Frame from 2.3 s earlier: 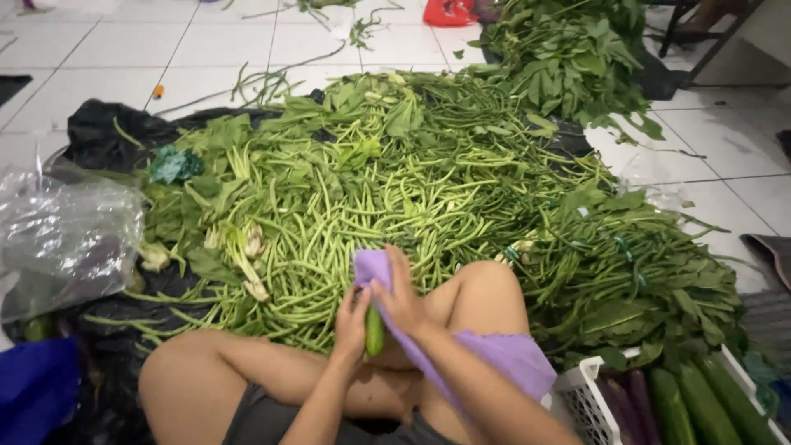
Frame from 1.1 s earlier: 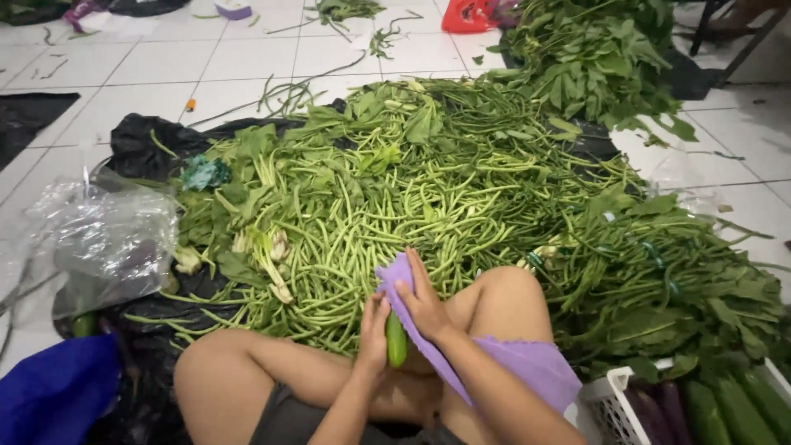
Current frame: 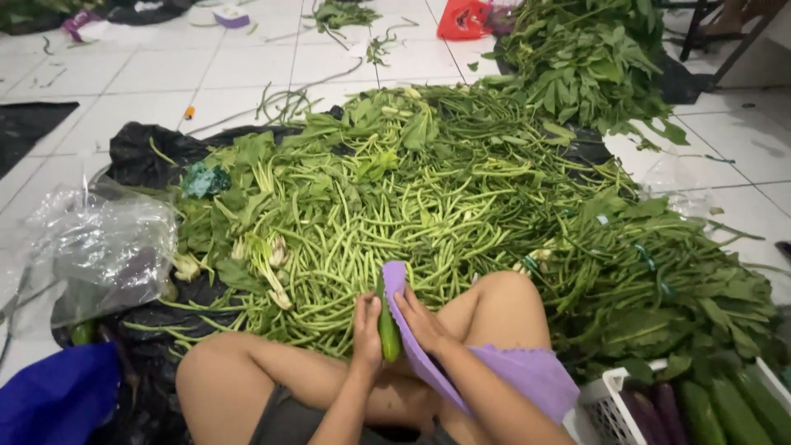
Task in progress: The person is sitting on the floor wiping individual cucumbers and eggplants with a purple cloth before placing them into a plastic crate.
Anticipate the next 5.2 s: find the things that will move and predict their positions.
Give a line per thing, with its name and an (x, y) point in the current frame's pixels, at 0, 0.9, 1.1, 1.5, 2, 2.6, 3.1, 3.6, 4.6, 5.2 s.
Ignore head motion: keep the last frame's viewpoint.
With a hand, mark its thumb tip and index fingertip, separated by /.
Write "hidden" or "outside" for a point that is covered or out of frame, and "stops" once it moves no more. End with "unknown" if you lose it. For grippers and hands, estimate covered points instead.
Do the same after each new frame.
purple cloth: (484, 365) (475, 371) (468, 372) (470, 352) (479, 365) (478, 354) (473, 360) (481, 355) (495, 363) (470, 372)
green cucumber: (389, 328) (383, 346) (382, 351) (402, 332) (387, 333) (388, 326) (387, 328) (398, 321) (392, 310) (405, 288)
left hand: (374, 304)/(381, 298) (351, 302)/(378, 294) (359, 316)/(375, 301) (368, 313)/(411, 316) (364, 314)/(384, 298) (362, 300)/(394, 317) (393, 321)/(380, 294) (403, 314)/(395, 302) (383, 307)/(379, 295) (398, 310)/(396, 285)
right hand: (398, 298)/(400, 281) (371, 318)/(383, 282) (373, 308)/(370, 277) (420, 263)/(412, 283) (383, 298)/(386, 262) (390, 280)/(395, 250) (377, 284)/(372, 264) (406, 265)/(400, 263) (408, 280)/(412, 293) (398, 270)/(391, 274)

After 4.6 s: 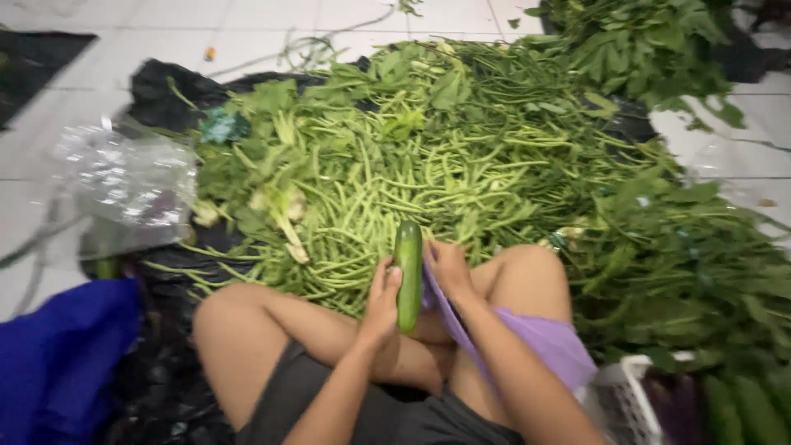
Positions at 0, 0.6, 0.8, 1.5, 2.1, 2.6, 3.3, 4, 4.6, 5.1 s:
purple cloth: (513, 336) (491, 343) (491, 343) (491, 343) (476, 344) (485, 342) (509, 335) stops
green cucumber: (408, 274) (424, 253) (437, 249) (445, 245) (431, 241) (497, 245) (752, 399) (752, 376) (759, 369) (766, 384)
left hand: (400, 270)/(396, 258) (418, 274)/(417, 250) (426, 284)/(425, 254) (425, 294)/(428, 272) (430, 313)/(427, 306) (432, 312)/(430, 309) (425, 302)/(423, 302) stops
right hand: (427, 245)/(429, 259) (420, 234)/(411, 238) (428, 232)/(426, 229) (439, 229)/(440, 232) (409, 247)/(432, 216) (478, 254)/(501, 228) (739, 422)/(759, 395) (768, 377)/outside (741, 380)/(771, 364) (736, 381)/(755, 367)

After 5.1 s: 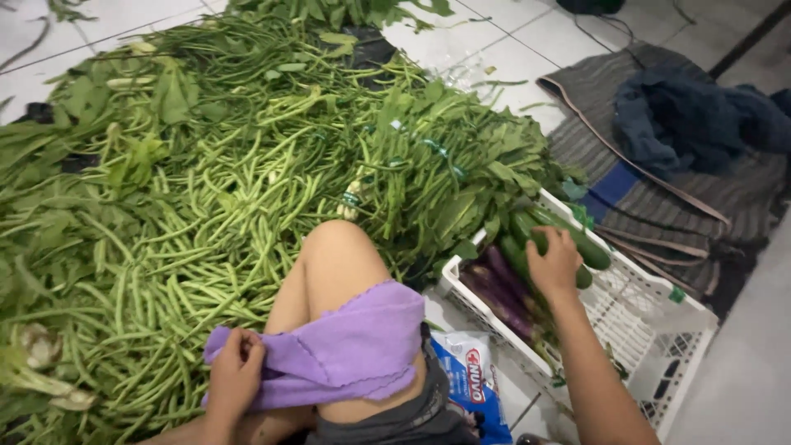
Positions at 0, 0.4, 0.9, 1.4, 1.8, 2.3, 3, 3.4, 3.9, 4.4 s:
purple cloth: (326, 349) (314, 368) (303, 335) (284, 323) (234, 342) (259, 299) (212, 267) (231, 251) outside (43, 332)
green cucumber: (538, 241) (505, 276) stops
left hand: (257, 347)/(258, 347) (258, 354)/(256, 352) (270, 401)/(253, 356) (198, 357)/(198, 319) (119, 356)/(132, 335) (116, 392)/(109, 384) outside outside outside outside
right hand: (524, 247)/(530, 228) (350, 342)/(335, 331) (325, 299)/(310, 293) (265, 383)/(240, 334) (222, 304)/(243, 316) (232, 255)/(215, 241) (235, 236)/(221, 233) (242, 229)/(236, 227) outside (31, 307)/(49, 310)

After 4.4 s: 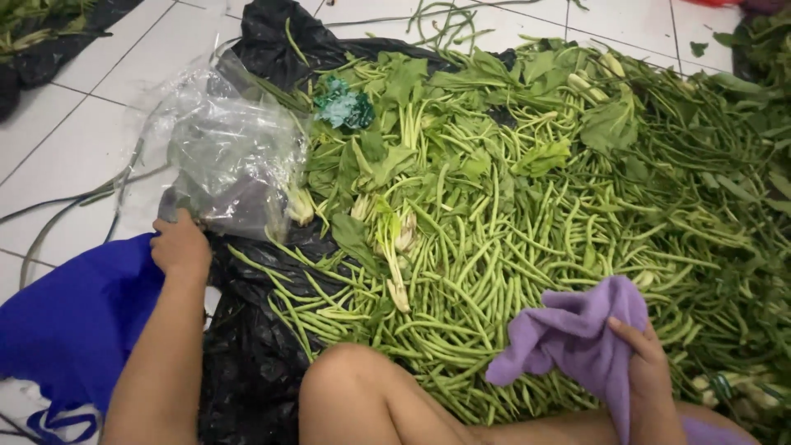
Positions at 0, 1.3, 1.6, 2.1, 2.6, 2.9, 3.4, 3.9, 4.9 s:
purple cloth: (587, 340) outside outside outside outside outside outside outside outside
purple eggplant: hidden (586, 332) (642, 392) (612, 395) (573, 372) (550, 359) (568, 366) (606, 434) (550, 407)
left hand: (193, 227)/(182, 222) (504, 349)/(520, 366) (598, 442)/(568, 436) (602, 441)/(574, 389) (551, 375)/(547, 355) (529, 361)/(547, 380) (545, 398)/(563, 391) (581, 437)/(595, 425) (549, 409)/(558, 391)
right hand: (607, 318)/(581, 313) (775, 444)/(726, 377) (654, 394)/(633, 357) (609, 392)/(596, 367) (632, 378)/(615, 351) (676, 422)/(655, 385) outside/(556, 393) (646, 356)/(610, 363) (595, 350)/(580, 367)

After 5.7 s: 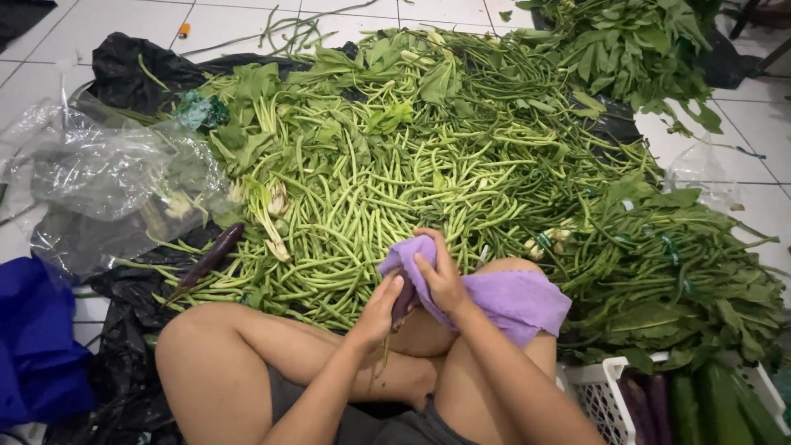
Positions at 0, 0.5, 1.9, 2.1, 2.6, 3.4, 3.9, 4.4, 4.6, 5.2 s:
purple eggplant: (403, 294) (420, 281) (402, 305) (411, 283) (408, 284) (403, 286) (400, 292) (421, 271) hidden hidden
left hand: (397, 278)/(413, 272) (410, 286)/(419, 276) (392, 294)/(408, 304) (393, 290)/(407, 276) (357, 259)/(391, 271) (415, 287)/(411, 301) (411, 264)/(412, 267) (417, 250)/(419, 243) (371, 247)/(404, 261) (346, 243)/(389, 243)
right hand: (420, 247)/(413, 234) (450, 222)/(438, 237) (414, 260)/(410, 266) (446, 232)/(429, 237) (376, 288)/(373, 271) (419, 245)/(413, 238) (408, 264)/(396, 238) (419, 255)/(421, 219) (395, 275)/(395, 233) (367, 302)/(370, 249)

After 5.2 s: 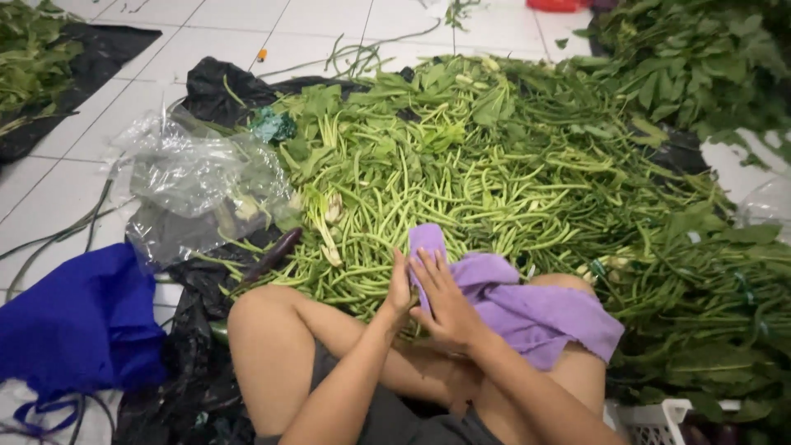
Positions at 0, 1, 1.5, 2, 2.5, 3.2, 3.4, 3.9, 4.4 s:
purple cloth: (519, 303) (526, 299) (528, 300) (528, 301) (532, 299) (524, 303) (533, 303) (536, 294) (525, 302)
purple eggplant: hidden (452, 296) (449, 277) (462, 285) (454, 289) (428, 308) (439, 309) (449, 286) (423, 308)
left hand: (394, 245)/(434, 249) (445, 291)/(459, 285) (455, 289)/(441, 267) (463, 296)/(456, 283) (454, 282)/(452, 268) (418, 281)/(436, 307) (431, 285)/(441, 320) (445, 279)/(454, 279) (423, 275)/(433, 287)
right hand: (411, 301)/(417, 251) (461, 254)/(451, 252) (458, 252)/(462, 231) (479, 241)/(474, 243) (470, 241)/(464, 238) (429, 281)/(417, 254) (446, 255)/(443, 274) (517, 225)/(490, 236) (424, 291)/(405, 268)

